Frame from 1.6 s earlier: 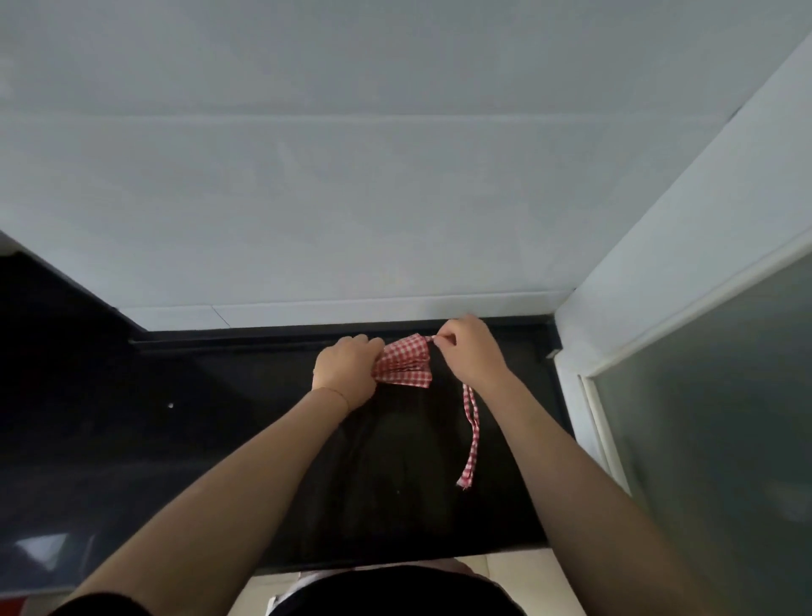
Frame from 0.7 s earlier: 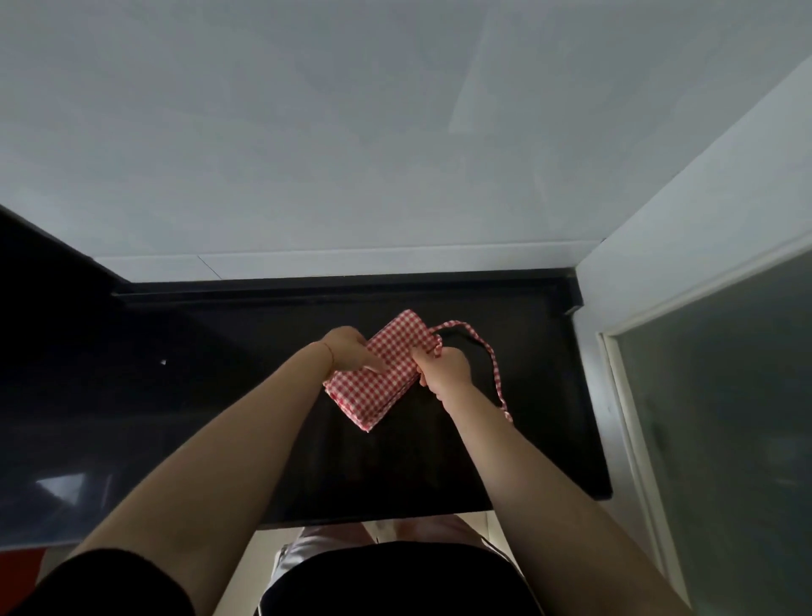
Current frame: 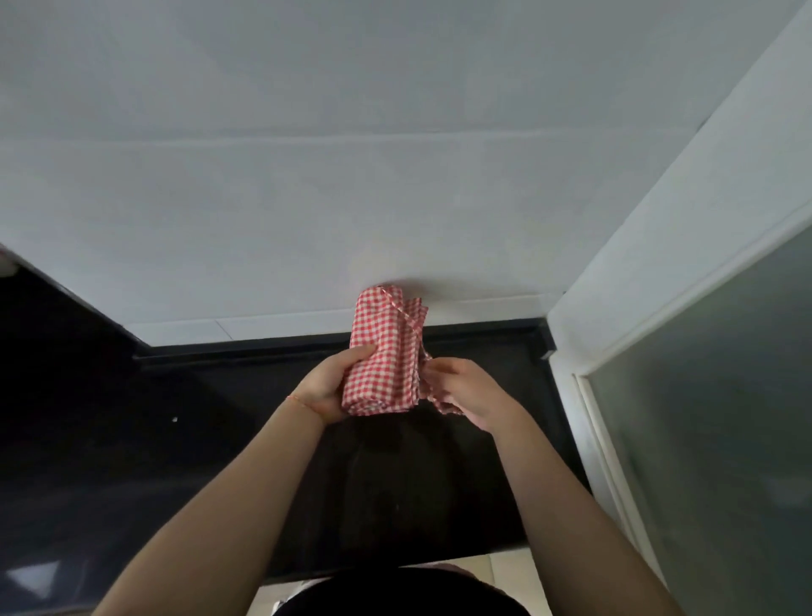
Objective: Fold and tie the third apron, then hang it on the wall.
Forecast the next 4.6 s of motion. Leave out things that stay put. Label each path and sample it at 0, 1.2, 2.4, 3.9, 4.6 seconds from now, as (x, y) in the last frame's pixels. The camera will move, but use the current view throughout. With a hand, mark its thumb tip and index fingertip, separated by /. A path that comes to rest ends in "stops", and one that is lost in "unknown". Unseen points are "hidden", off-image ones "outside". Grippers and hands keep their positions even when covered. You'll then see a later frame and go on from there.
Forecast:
red and white gingham apron: (386, 352) (419, 415) (418, 418) (419, 416) (415, 409)
left hand: (381, 351)/(390, 356) (403, 392)/(400, 420) (413, 364)/(406, 380) (415, 435)/(399, 433) (407, 435)/(399, 434)
right hand: (420, 373)/(413, 377) (411, 419)/(434, 402) (388, 431)/(403, 369) (432, 423)/(446, 428) (392, 472)/(388, 481)

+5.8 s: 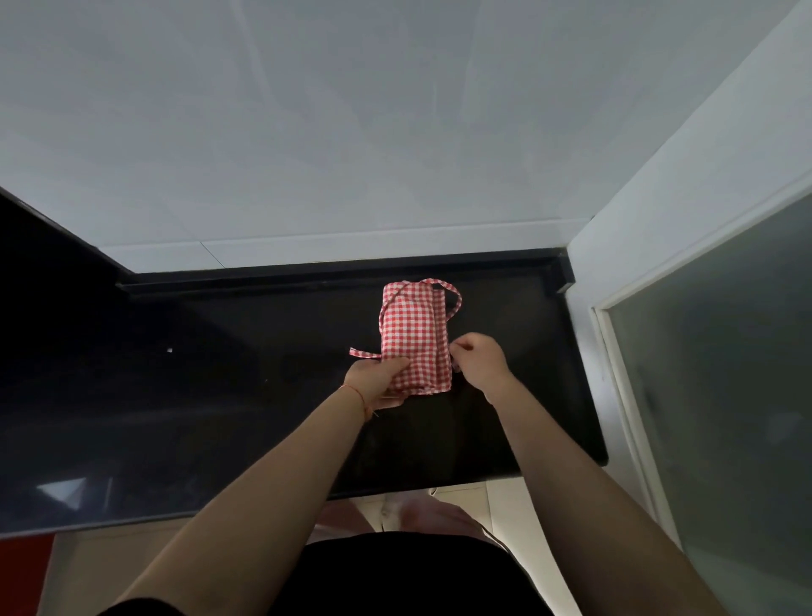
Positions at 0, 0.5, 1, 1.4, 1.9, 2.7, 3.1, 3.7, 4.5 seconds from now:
left hand: (410, 361)/(396, 368) (414, 351)/(380, 343) (419, 349)/(395, 334) (387, 342)/(387, 345) (357, 331)/(350, 320) (373, 331)/(371, 333) (438, 345)/(434, 311) (434, 348)/(425, 303) (430, 346)/(420, 304)
right hand: (453, 344)/(448, 347) (447, 296)/(443, 292) (401, 329)/(450, 310) (403, 333)/(451, 309) (406, 339)/(452, 309) (400, 347)/(391, 317) (471, 318)/(468, 308) (498, 368)/(498, 362) (488, 316)/(495, 336)

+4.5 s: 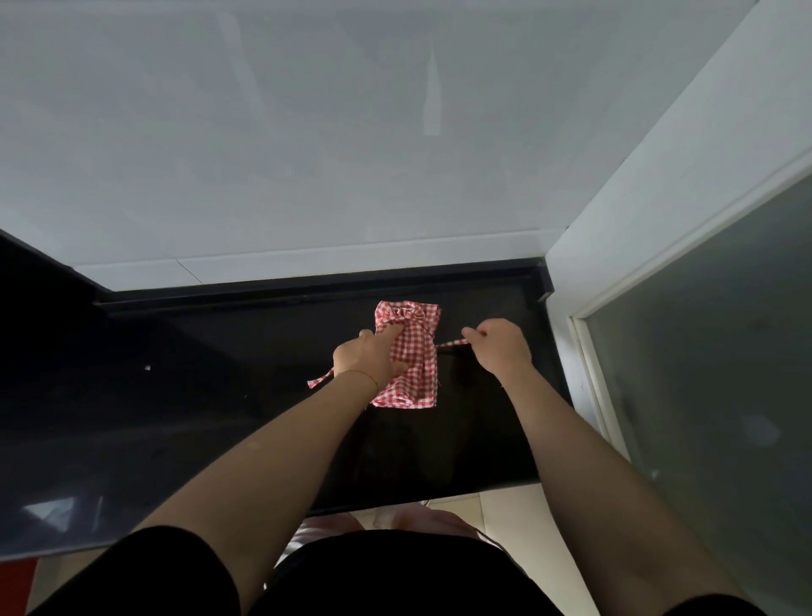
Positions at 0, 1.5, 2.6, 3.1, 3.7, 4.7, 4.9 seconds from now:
red and white gingham apron: (409, 354) (413, 357) (416, 355) (420, 356) (410, 363) (423, 369) (422, 369)
left hand: (409, 359)/(399, 317) (412, 324)/(416, 341) (415, 328)/(421, 341) (422, 327)/(421, 333) (407, 338)/(411, 338) (401, 359)/(392, 373) (391, 366)/(387, 374)
right hand: (467, 327)/(474, 347) (425, 339)/(426, 329) (417, 320)/(417, 324) (421, 338)/(425, 343) (424, 338)/(419, 332) (438, 353)/(447, 348) (436, 349)/(439, 339)

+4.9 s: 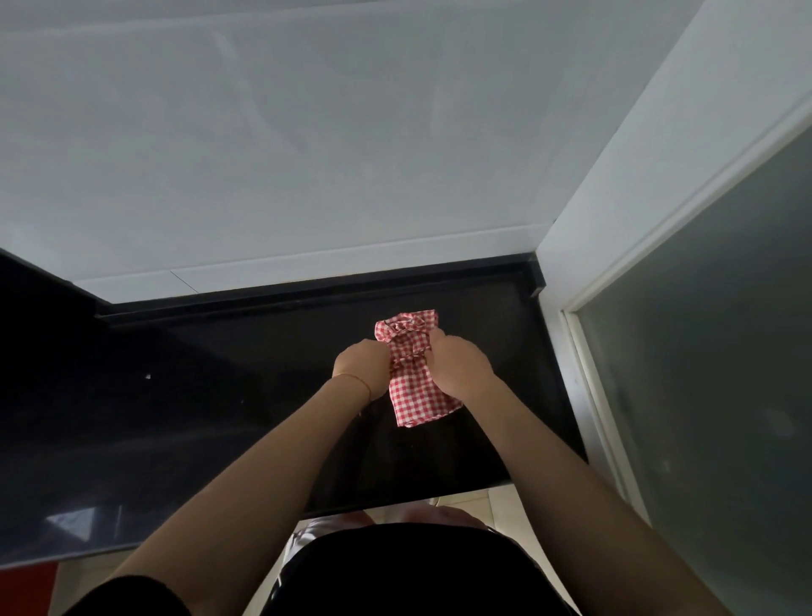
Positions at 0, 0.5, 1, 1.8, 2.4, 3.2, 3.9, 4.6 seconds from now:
left hand: (383, 366)/(379, 374) (389, 363)/(388, 378) (399, 318)/(401, 338) (399, 356)/(387, 366) (417, 347)/(421, 346) (410, 348)/(417, 354) (413, 357)/(414, 360) (411, 355)/(414, 358)
right hand: (427, 347)/(430, 337) (440, 340)/(441, 365) (420, 342)/(423, 357) (423, 340)/(427, 356) (424, 346)/(426, 364) (418, 341)/(413, 340) (421, 356)/(421, 361) (409, 344)/(408, 342)

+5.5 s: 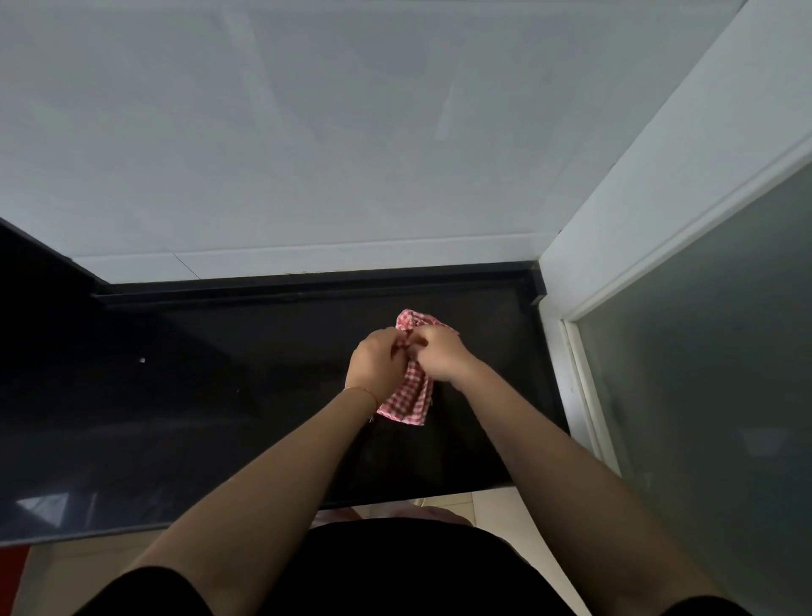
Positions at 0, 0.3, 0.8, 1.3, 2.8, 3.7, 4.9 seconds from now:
red and white gingham apron: (414, 370) (406, 365) (404, 365) (402, 364) (311, 100) outside hidden
left hand: (398, 345)/(402, 351) (404, 354)/(405, 347) (400, 342)/(398, 352) (375, 362)/(377, 368) outside unknown
right hand: (411, 347)/(405, 343) (412, 345)/(405, 347) (417, 348)/(415, 348) (429, 344)/(423, 350) outside unknown

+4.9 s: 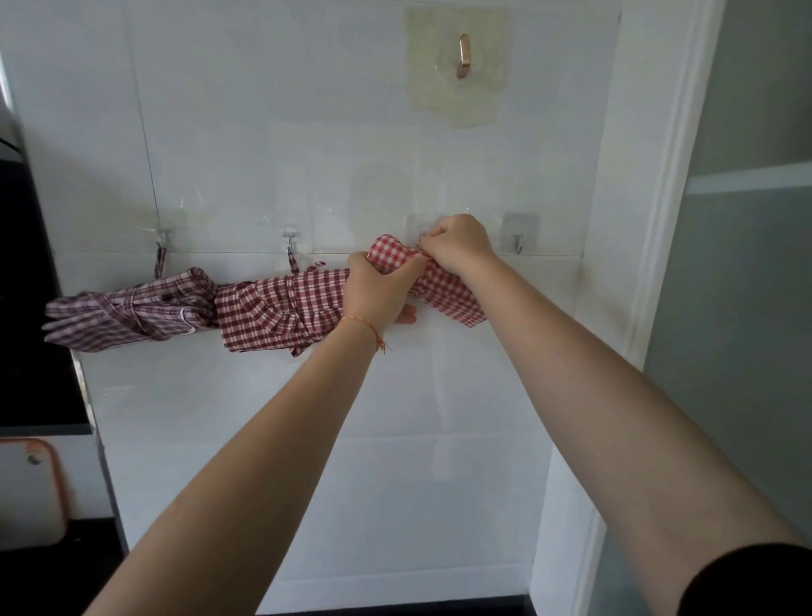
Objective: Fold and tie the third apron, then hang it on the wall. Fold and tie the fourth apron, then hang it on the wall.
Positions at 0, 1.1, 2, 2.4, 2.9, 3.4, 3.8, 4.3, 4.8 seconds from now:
red and white gingham apron: (431, 282) (429, 278) (452, 284) hidden hidden hidden hidden hidden hidden
left hand: (425, 255)/(387, 262) (403, 287)/(400, 308) (332, 455)/(341, 457) outside/(48, 611) outside outside outside outside outside
right hand: (421, 242)/(423, 248) (428, 268)/(438, 257) (337, 451)/(336, 456) (118, 607)/(119, 608) outside outside outside outside outside

